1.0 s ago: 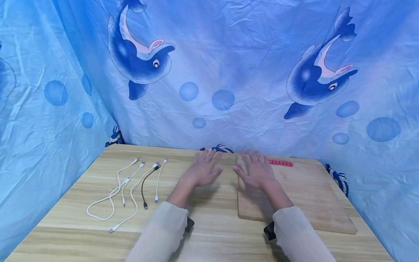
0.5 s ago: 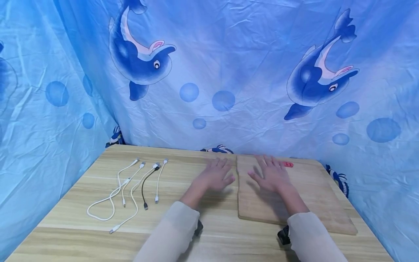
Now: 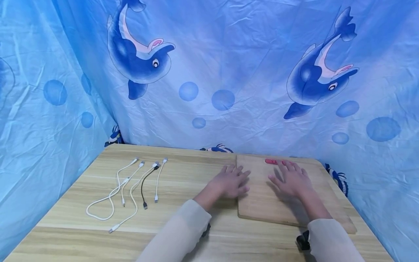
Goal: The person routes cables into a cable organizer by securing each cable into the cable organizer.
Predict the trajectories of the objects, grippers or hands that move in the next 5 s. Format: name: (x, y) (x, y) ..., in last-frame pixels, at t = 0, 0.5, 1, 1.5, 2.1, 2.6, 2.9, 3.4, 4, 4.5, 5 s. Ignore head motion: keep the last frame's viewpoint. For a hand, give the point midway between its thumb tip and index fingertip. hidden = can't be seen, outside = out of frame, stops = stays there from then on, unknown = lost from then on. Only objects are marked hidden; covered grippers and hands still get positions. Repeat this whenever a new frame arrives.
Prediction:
wooden board with red cable organizer: (289, 192) (289, 192) (289, 192) (289, 192) (286, 191) (281, 191) (278, 191) (269, 190) (258, 189) (249, 188) (242, 188)
left hand: (247, 181) (250, 191) (252, 203) (253, 210) (249, 211) (244, 210) (240, 211) (232, 211) (221, 211) (212, 211) (205, 211)
right hand: (272, 169) (293, 178) (309, 185) (311, 188) (307, 188) (302, 188) (298, 188) (291, 188) (282, 187) (274, 186) (267, 186)

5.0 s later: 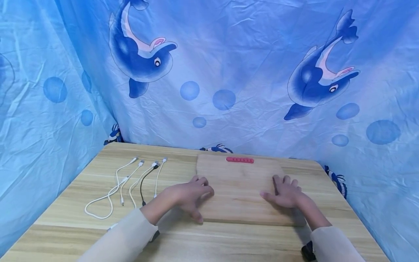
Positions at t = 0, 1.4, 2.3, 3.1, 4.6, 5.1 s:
wooden board with red cable organizer: (242, 188) (228, 190) (218, 192) (215, 195) stops
left hand: (205, 211) (186, 212) (174, 215) (168, 220) (163, 172) (160, 160)
right hand: (267, 186) (252, 189) (245, 193) (241, 197) (250, 199) (250, 199)

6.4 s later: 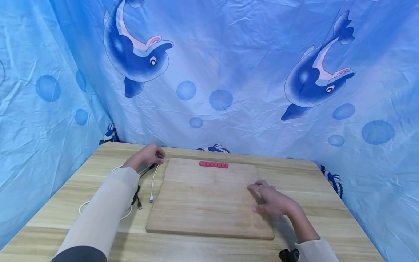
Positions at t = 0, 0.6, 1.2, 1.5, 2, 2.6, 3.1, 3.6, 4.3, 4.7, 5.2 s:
short white cable: (153, 179) (153, 179) (152, 178) (152, 178) (153, 178) (158, 176) (165, 170) (173, 165) (198, 164) (211, 166) (214, 169)
left hand: (159, 159) (159, 161) (161, 156) (161, 154) (164, 153) (172, 153) (177, 150) (186, 143) (207, 146) (212, 144) (211, 141)

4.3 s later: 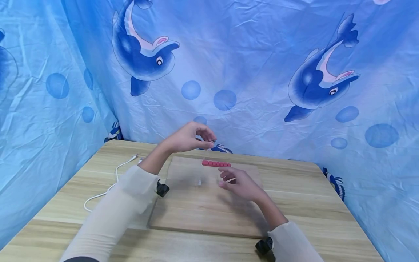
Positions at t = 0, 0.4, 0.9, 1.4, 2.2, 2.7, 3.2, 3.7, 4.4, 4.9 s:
short white cable: (204, 161) (216, 163) (218, 168) (226, 172) (230, 177) stops
left hand: (210, 144) (216, 143) (215, 141) (222, 146) (229, 155) (228, 156) (226, 157) stops
right hand: (215, 179) (209, 179) (214, 183) (223, 189) (230, 194) (229, 192) stops

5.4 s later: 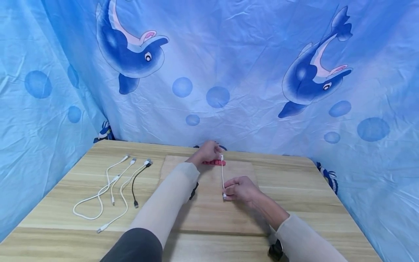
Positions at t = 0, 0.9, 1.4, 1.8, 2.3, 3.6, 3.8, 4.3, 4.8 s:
left hand: (218, 156) (199, 151) (177, 152) (163, 155) (149, 160) (148, 167) stops

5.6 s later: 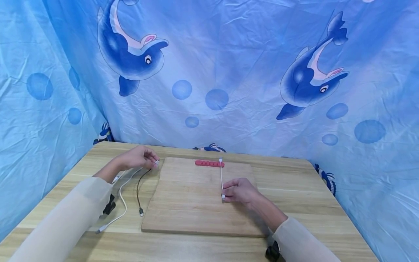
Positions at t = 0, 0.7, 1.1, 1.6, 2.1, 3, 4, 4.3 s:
short white cable: (221, 179) (221, 180) (221, 180) (219, 180) (220, 190) stops
short black cable: (137, 186) (140, 178) (143, 172) (148, 161) (160, 157) (192, 153) (203, 159) (207, 160)
left hand: (151, 166) (153, 155) (155, 151) (160, 144) (171, 139) (197, 135) (204, 132) (206, 133)
right hand: (219, 192) (220, 192) (219, 192) (219, 192) (216, 185) (199, 171) (199, 175) (203, 179)

